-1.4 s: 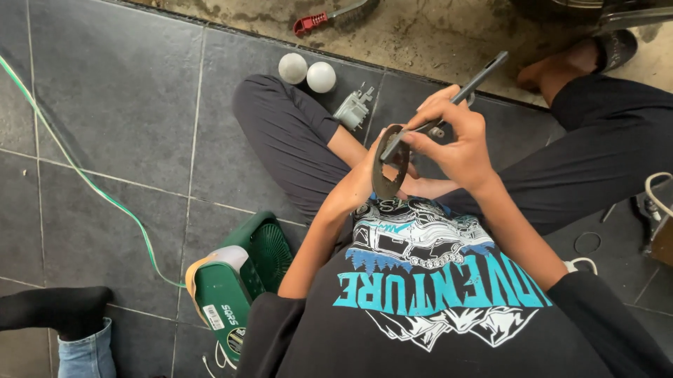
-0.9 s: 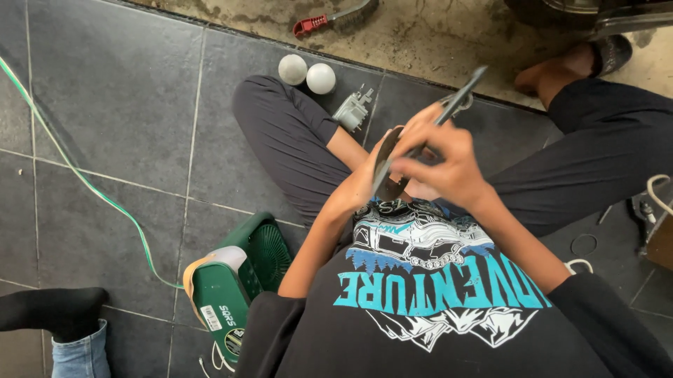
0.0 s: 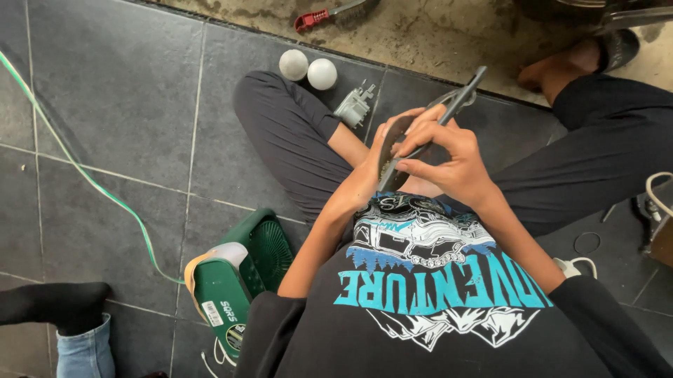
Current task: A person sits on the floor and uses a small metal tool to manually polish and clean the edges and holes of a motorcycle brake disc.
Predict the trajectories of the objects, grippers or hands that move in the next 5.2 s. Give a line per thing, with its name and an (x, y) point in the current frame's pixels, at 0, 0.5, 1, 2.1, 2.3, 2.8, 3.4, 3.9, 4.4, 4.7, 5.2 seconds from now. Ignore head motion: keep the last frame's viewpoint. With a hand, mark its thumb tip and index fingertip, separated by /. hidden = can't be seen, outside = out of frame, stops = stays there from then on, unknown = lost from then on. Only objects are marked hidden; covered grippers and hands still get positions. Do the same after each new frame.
long gray metal file: (432, 127) (435, 125) (438, 120) (438, 124) (459, 105) (450, 117) (444, 120) stops
left hand: (409, 152)/(398, 106) (406, 156)/(418, 109) (410, 149)/(420, 119) (410, 146)/(421, 112) (412, 145)/(423, 111) (407, 150)/(420, 115) (407, 143)/(421, 116) (404, 142)/(420, 118) (404, 140)/(420, 117) (410, 144)/(417, 112) (409, 143)/(418, 108)
right hand: (394, 166)/(401, 155) (391, 163)/(399, 152) (394, 151)/(403, 142) (396, 159)/(405, 147) (408, 140)/(419, 130) (402, 151)/(412, 140) (401, 152)/(409, 142) stops

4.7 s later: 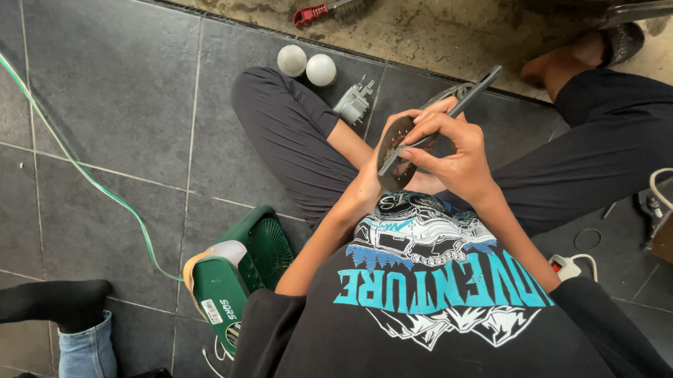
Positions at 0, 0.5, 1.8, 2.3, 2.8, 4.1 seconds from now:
left hand: (409, 143)/(417, 111) (408, 142)/(418, 107) (405, 142)/(420, 114) (423, 153)/(421, 108) (404, 141)/(418, 115) (402, 147)/(429, 117)

